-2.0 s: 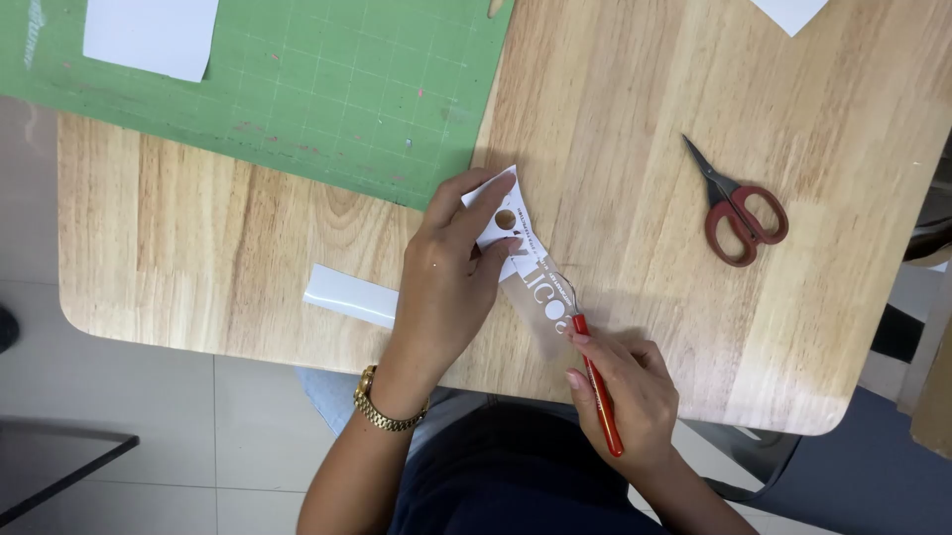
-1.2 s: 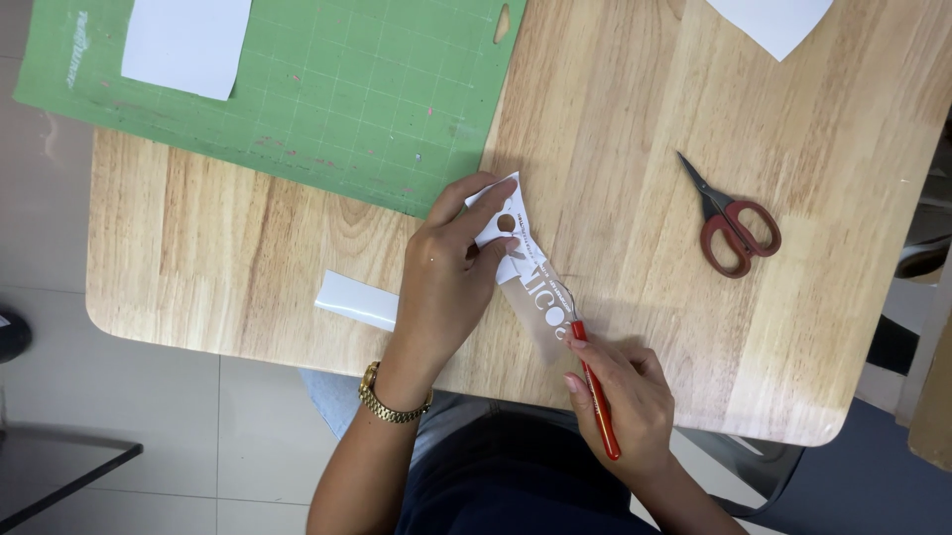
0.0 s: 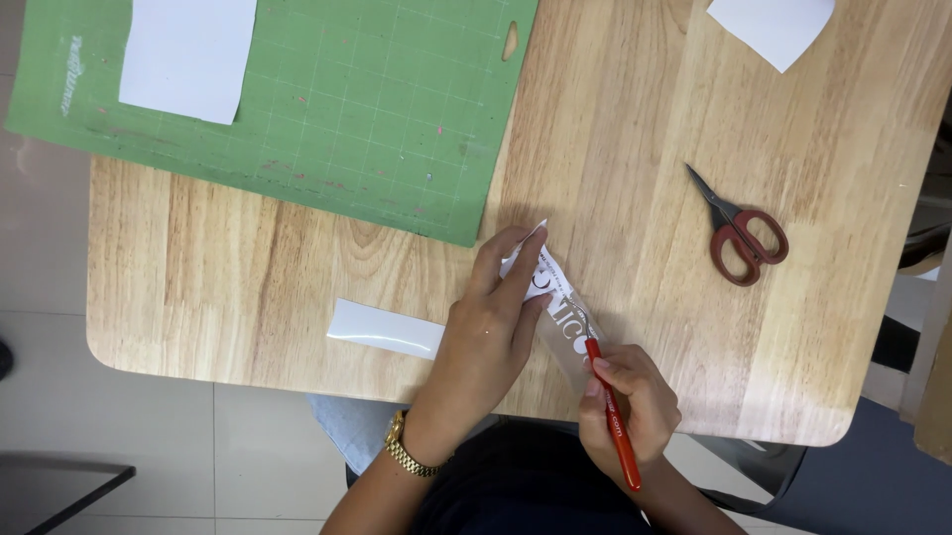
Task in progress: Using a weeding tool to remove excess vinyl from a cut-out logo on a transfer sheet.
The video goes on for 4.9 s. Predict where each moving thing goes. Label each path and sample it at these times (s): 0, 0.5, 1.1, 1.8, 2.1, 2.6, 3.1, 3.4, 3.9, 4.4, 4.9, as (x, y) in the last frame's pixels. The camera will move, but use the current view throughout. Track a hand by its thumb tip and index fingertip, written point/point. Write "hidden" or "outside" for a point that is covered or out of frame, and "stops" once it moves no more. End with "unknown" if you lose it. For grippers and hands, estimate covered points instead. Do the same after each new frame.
white excess vinyl with letter cut-outs: (537, 270) (545, 274) (544, 271) (547, 271) (558, 274) (561, 269) (564, 268) (561, 267) (558, 261) (565, 258) (558, 243)
left hand: (543, 295)/(543, 233) (538, 294)/(550, 239) (540, 293)/(548, 238) (539, 291)/(553, 236) (559, 305)/(572, 242) (561, 303)/(576, 234) (563, 302)/(578, 234) (551, 303)/(572, 233) (573, 300)/(568, 221) (565, 297)/(585, 223) (552, 285)/(581, 205)
right hand: (598, 374)/(596, 370) (590, 375)/(591, 375) (599, 388)/(600, 378) (588, 390)/(600, 369) stops

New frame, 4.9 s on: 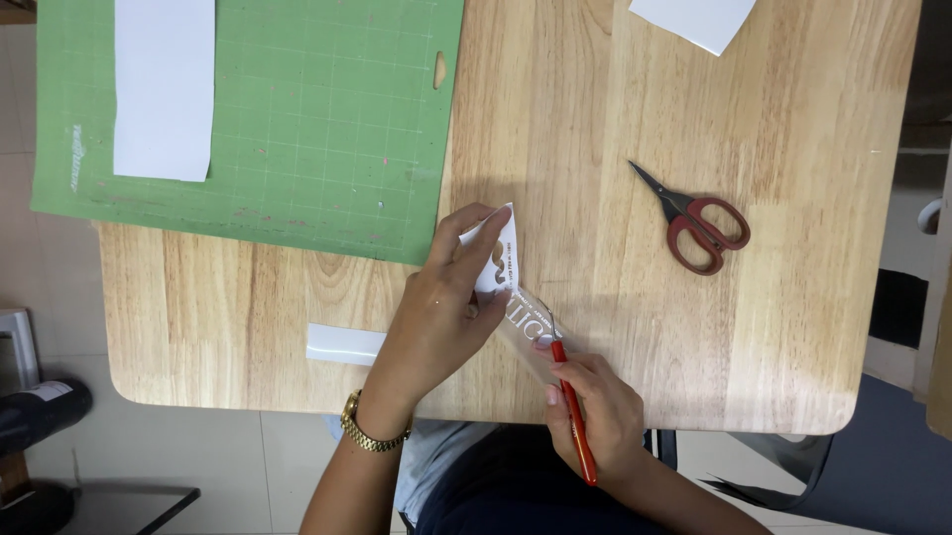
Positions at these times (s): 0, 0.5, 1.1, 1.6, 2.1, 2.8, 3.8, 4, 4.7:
red-handled weeding tool: (573, 403) (568, 404) (560, 402) (555, 401) (547, 384) (548, 381) (588, 427) (585, 424) (567, 405)
white excess vinyl with letter cut-outs: (497, 253) (490, 252) (486, 271) (477, 286) (473, 272) (482, 272) (514, 337) (510, 334) (504, 334)
left hand: (499, 293)/(511, 215) (489, 288)/(505, 215) (482, 310)/(492, 233) (478, 311)/(478, 265) (470, 297)/(469, 255) (471, 294)/(483, 254) (491, 361)/(490, 340) (480, 344)/(489, 340) (482, 345)/(484, 336)
right hand: (550, 389)/(557, 367) (546, 388)/(550, 367) (537, 385)/(547, 367) (534, 383)/(541, 368) (533, 379)/(542, 356) (537, 379)/(542, 353) (573, 401)/(580, 390) (569, 399)/(574, 385) (550, 390)/(558, 377)

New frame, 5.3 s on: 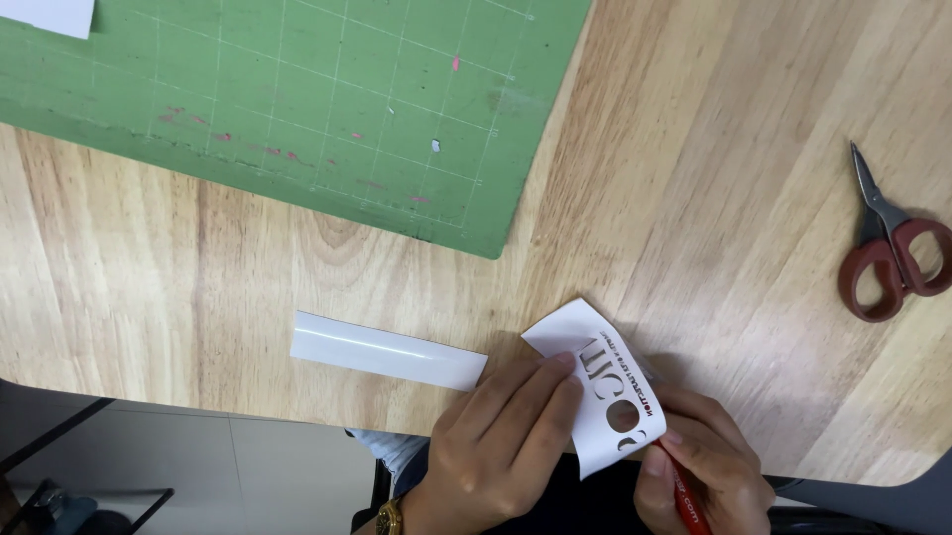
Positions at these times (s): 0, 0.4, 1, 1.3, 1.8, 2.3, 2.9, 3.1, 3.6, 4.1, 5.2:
red-handled weeding tool: (681, 490) (666, 486) (662, 486) (660, 486) (652, 477) (652, 476) (676, 492) (679, 489) (674, 475) (661, 457) (670, 462)
clear transfer sheet with white logo: hidden hidden hidden hidden hidden (624, 366) (641, 374) (641, 380) (622, 370) (618, 366) (630, 373)
white excess vinyl with letter cut-outs: (602, 383) (597, 387) (595, 391) (595, 389) (590, 379) (587, 371) (603, 373) (593, 371) (569, 326) (568, 324) (602, 338)
left hand: (573, 404)/(570, 385) (568, 405)/(568, 387) (562, 408)/(569, 389) (566, 400)/(571, 386) (556, 392)/(559, 386) (529, 380)/(551, 362) (517, 398)/(593, 356) (570, 368)/(582, 331) (546, 316)/(558, 289) (529, 302)/(550, 277) (596, 338)/(614, 324)
right hand: (656, 450)/(665, 431) (640, 447)/(652, 425) (638, 455)/(647, 430) (636, 454)/(644, 428) (636, 445)/(644, 433) (632, 440)/(644, 430) (655, 467)/(659, 448) (654, 454)/(667, 440) (652, 449)/(672, 433) (631, 437)/(657, 412) (638, 440)/(653, 416)

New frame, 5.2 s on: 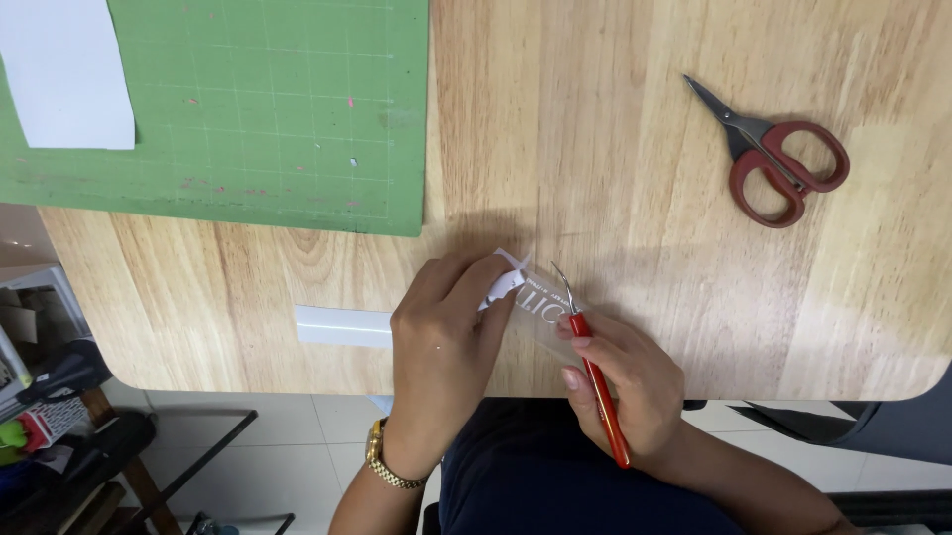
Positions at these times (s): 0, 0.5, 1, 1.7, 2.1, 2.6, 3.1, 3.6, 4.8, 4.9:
red-handled weeding tool: (597, 380) (592, 380) (589, 381) (590, 381) (590, 381) (597, 405) (607, 404) (637, 368) (732, 416) (731, 439)
clear transfer sheet with white logo: (541, 308) (540, 304) (534, 304) (529, 304) (529, 302) (533, 309) (534, 320) (555, 291) (538, 345) (531, 345)
white excess vinyl with letter cut-outs: (504, 281) (486, 276) (473, 278) (441, 271) (378, 254) (294, 277) (142, 340) (213, 263) (217, 292) (217, 292)
left hand: (503, 283)/(509, 267) (475, 271)/(490, 258) (466, 272)/(472, 270) (433, 260)/(433, 259) (374, 241)/(370, 231) (286, 275)/(276, 258) (97, 380)/(97, 340) (209, 322)/(162, 279) (493, 389)/(532, 352) (486, 376)/(527, 346)
right hand: (568, 367)/(576, 343) (560, 370)/(570, 337) (557, 368)/(565, 338) (559, 368)/(567, 339) (557, 367)/(567, 339) (569, 396)/(572, 369) (584, 390)/(587, 363) (586, 348)/(584, 349) (702, 376)/(725, 331) (691, 368)/(686, 359)

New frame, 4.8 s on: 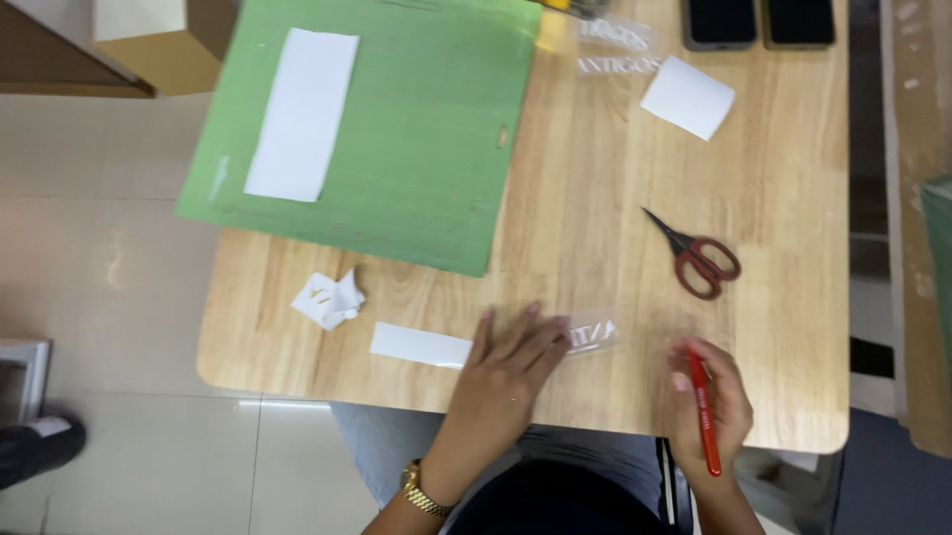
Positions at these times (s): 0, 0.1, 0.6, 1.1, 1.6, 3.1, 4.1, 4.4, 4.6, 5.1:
red-handled weeding tool: (702, 404) (704, 422) (676, 405) (671, 404) (654, 391) (694, 374) (724, 386) (723, 386) (721, 387) (661, 314)
clear transfer sheet with white logo: (570, 336) (565, 335) (563, 326) (564, 329) (568, 327) (567, 319) (555, 334) (551, 331) (535, 317) (573, 353)
left hand: (535, 371)/(565, 341) (531, 359)/(562, 334) (623, 394)/(612, 335) (628, 399)/(614, 339) (621, 390)/(604, 349) (571, 367)/(576, 358) (527, 343)/(536, 335) (527, 345)/(532, 336) (516, 344)/(517, 337) (565, 386)/(557, 381)
right hand: (678, 374)/(689, 344) (670, 372)/(666, 364) (640, 368)/(640, 363) (636, 367)/(640, 365) (614, 359)/(617, 354) (669, 349)/(663, 337) (715, 352)/(679, 338) (714, 348)/(679, 333) (711, 345)/(678, 335) (583, 332)/(634, 323)

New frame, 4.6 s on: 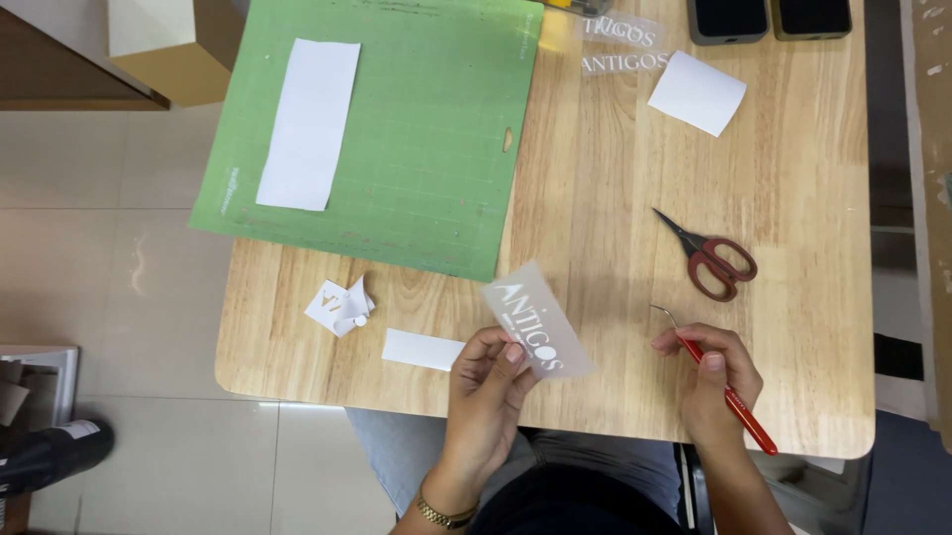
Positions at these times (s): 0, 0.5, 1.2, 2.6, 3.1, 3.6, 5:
red-handled weeding tool: (723, 389) (656, 319) (893, 388) (678, 445) (668, 434) stops
clear transfer sheet with white logo: (534, 322) (571, 358) (539, 352) (577, 345) stops
left hand: (516, 349)/(517, 342) (564, 391)/(556, 386) (534, 385)/(529, 381) (601, 399)/(624, 370) (605, 394)/(621, 364) stops
right hand: (713, 348)/(680, 337) (579, 339)/(629, 329) (874, 419)/(876, 407) (642, 399)/(652, 403) stops

